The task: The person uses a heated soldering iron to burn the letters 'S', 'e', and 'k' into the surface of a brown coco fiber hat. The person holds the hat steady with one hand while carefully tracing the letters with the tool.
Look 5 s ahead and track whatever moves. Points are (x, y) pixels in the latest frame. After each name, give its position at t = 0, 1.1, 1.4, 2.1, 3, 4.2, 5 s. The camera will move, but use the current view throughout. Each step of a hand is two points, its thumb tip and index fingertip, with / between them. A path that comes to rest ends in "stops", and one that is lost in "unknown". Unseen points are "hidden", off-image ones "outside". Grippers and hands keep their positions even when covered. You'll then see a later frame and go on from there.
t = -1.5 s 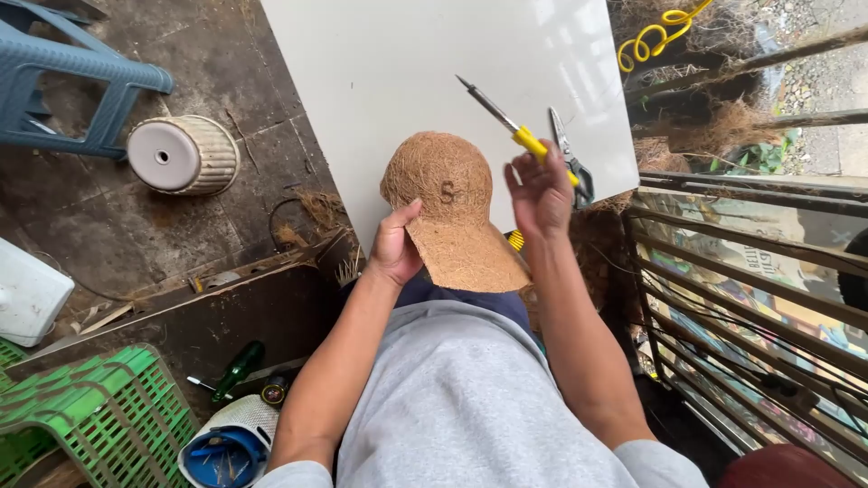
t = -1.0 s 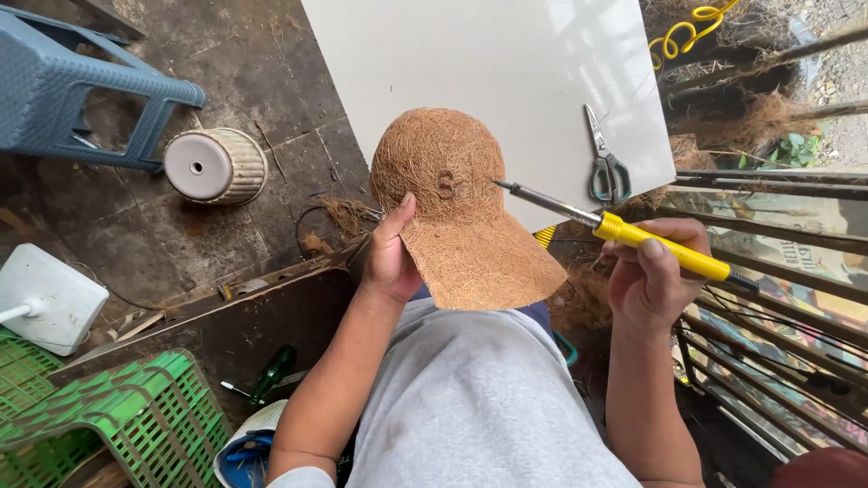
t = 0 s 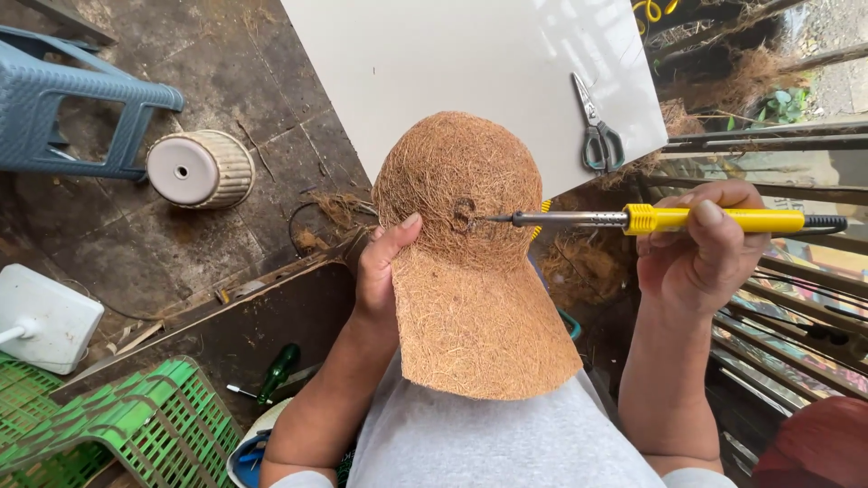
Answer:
brown coco fiber hat: (472, 255) (468, 250) (470, 251) (469, 234) stops
yellow-handled soldering iron: (651, 220) (655, 242) (655, 245) (671, 232) (654, 229) (656, 224) (657, 222)
left hand: (411, 223)/(421, 211) (418, 229)/(425, 224) (417, 230)/(427, 217) (420, 216)/(456, 205) (425, 220)/(446, 215) (415, 225)/(423, 217) (414, 225)/(425, 221)
right hand: (701, 200)/(695, 209) (696, 242)/(696, 233) (695, 239)/(694, 238) (724, 226)/(710, 229) (700, 223)/(693, 233) (703, 217)/(692, 224) (706, 214)/(697, 222)

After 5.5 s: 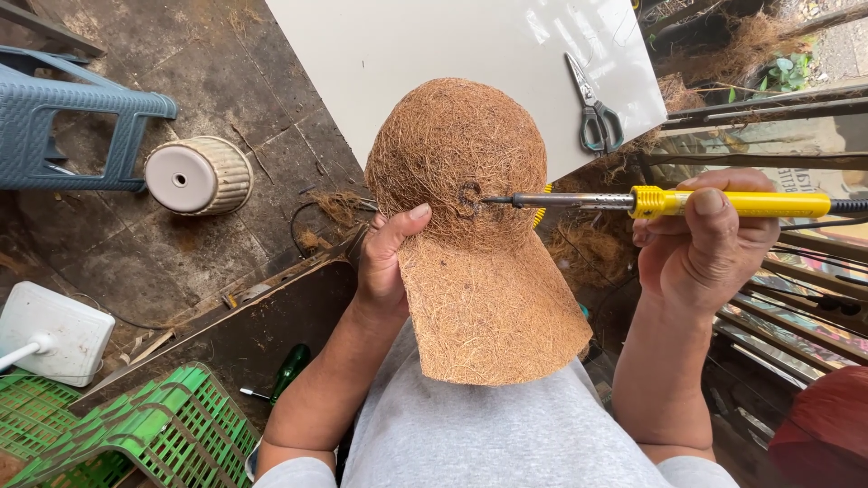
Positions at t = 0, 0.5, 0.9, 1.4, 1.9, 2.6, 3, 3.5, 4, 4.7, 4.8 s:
yellow-handled soldering iron: (656, 202) (656, 200) (659, 199) (660, 198) (662, 196) (661, 199) (661, 200) (697, 213) (669, 221) (664, 215) (663, 216)
left hand: (421, 218)/(427, 209) (417, 218)/(424, 211) (414, 221)/(420, 213) (420, 216)/(427, 211) (424, 210)/(447, 206) (422, 214)/(434, 210) (421, 212)/(449, 199) (418, 210)/(445, 176) (418, 211)/(445, 172) (422, 213)/(459, 195) (419, 210)/(452, 181)
right hand: (705, 191)/(699, 198) (704, 187)/(700, 196) (705, 187)/(700, 195) (706, 187)/(705, 196) (713, 182)/(702, 194) (713, 187)/(704, 198) (712, 188)/(703, 199) (755, 205)/(738, 206) (723, 219)/(718, 219) (718, 215)/(707, 216) (719, 214)/(706, 212)

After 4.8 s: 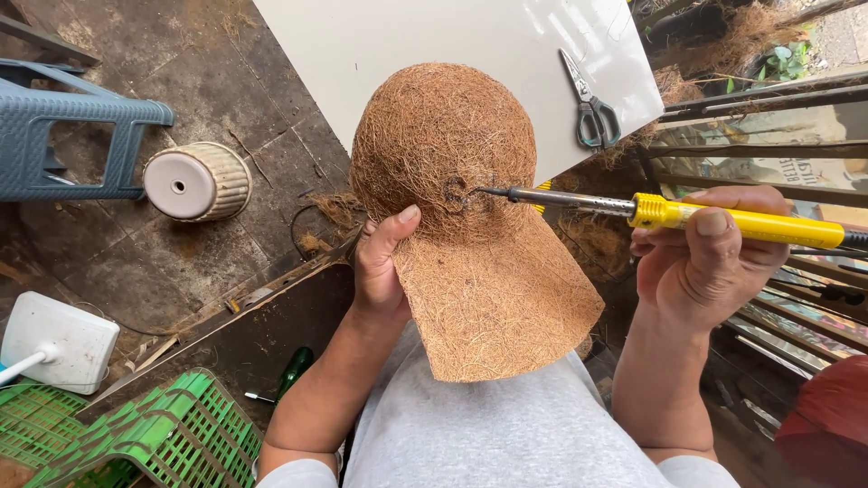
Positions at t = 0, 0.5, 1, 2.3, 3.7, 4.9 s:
brown coco fiber hat: (467, 222) (464, 221) (463, 218) (442, 193) (450, 208) (492, 223)
yellow-handled soldering iron: (659, 213) (654, 213) (653, 211) (602, 188) (563, 210) (605, 199)
left hand: (414, 213)/(446, 183) (413, 211)/(441, 178) (411, 208)/(442, 177) (408, 198)/(418, 180) (363, 211)/(442, 149) (401, 261)/(436, 162)
right hand: (715, 211)/(703, 208) (709, 210)/(702, 208) (708, 208)/(701, 206) (635, 189)/(622, 172) (582, 213)/(578, 202) (629, 205)/(633, 179)

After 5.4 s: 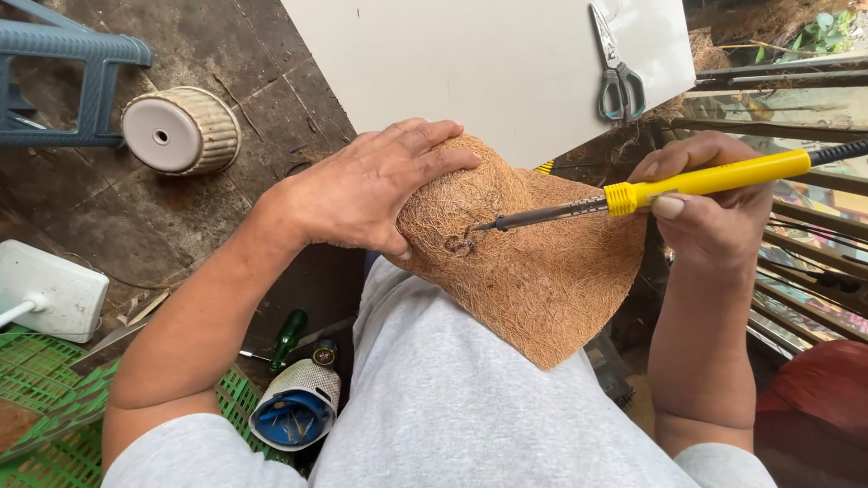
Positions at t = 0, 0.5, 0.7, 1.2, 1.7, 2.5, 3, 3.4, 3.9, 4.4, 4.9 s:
yellow-handled soldering iron: (635, 197) (628, 200) (622, 201) (622, 202) (620, 202) (632, 202) (618, 202) (613, 198) stops
right hand: (656, 200)/(659, 175) (648, 205)/(652, 181) (643, 206)/(647, 180) (643, 207)/(649, 182) (639, 202)/(644, 182) (654, 204)/(656, 178) (634, 203)/(641, 179) (627, 196)/(634, 175) stops

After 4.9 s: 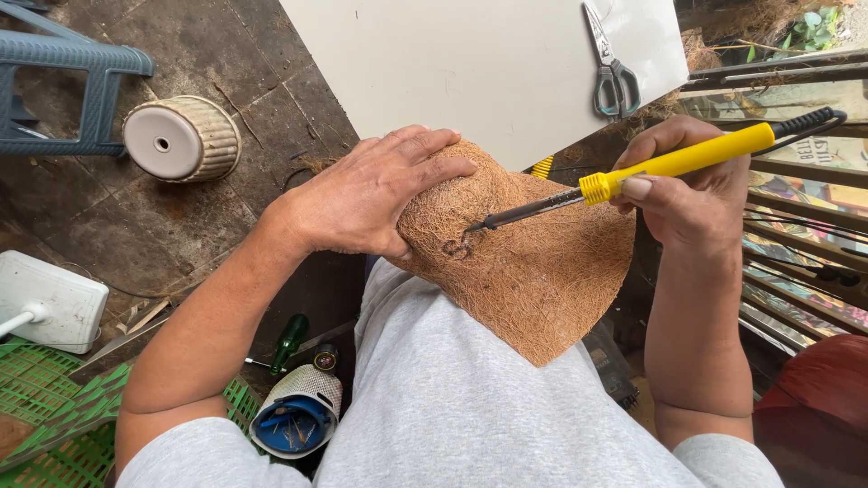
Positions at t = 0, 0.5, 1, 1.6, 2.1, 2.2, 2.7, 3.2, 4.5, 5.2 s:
brown coco fiber hat: (513, 245) (513, 246) (515, 195) (506, 179) stops
yellow-handled soldering iron: (609, 186) (610, 187) (643, 202) (617, 188) (613, 185) stops
left hand: (428, 273)/(470, 170) (428, 264)/(470, 174) (408, 243)/(438, 137) (416, 241)/(421, 140) (415, 236)/(423, 137) (409, 233)/(422, 136) (411, 235)/(421, 139) stops
right hand: (624, 177)/(632, 162) (623, 179)/(630, 163) (669, 199)/(673, 179) (633, 181)/(642, 172) (626, 179)/(636, 169) stops

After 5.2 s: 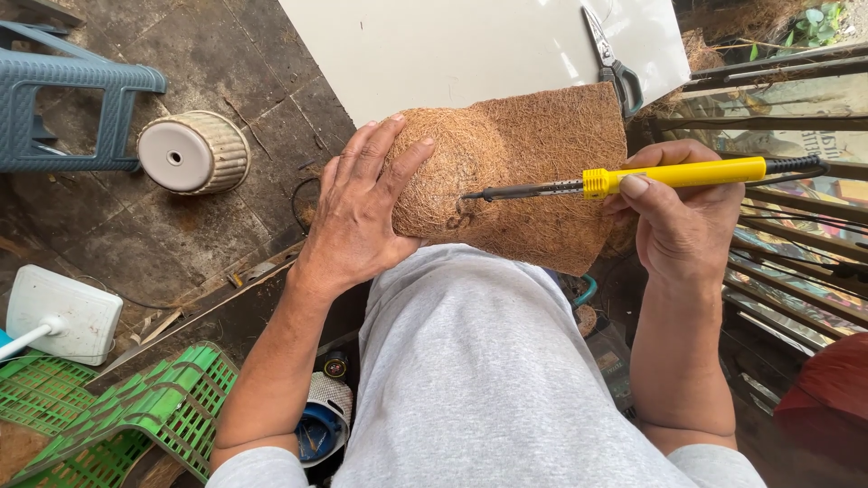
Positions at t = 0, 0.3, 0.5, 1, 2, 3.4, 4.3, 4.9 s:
brown coco fiber hat: (507, 179) (506, 179) (506, 179) (509, 179) (510, 172) (507, 163) (509, 159) (508, 182)
yellow-handled soldering iron: (612, 182) (612, 182) (612, 182) (616, 188) (617, 197) (617, 197) (620, 202) (622, 139)
left hand: (417, 238)/(429, 145) (417, 238)/(428, 145) (422, 239)/(429, 145) (438, 240)/(428, 145) (421, 237)/(427, 146) (436, 230)/(420, 143) (434, 229)/(420, 141) (428, 211)/(461, 137)
right hand: (625, 175)/(634, 163) (625, 175)/(633, 163) (625, 176)/(634, 164) (628, 181)/(643, 173) (631, 193)/(650, 185) (629, 194)/(651, 185) (632, 198)/(647, 188) (651, 144)/(646, 140)

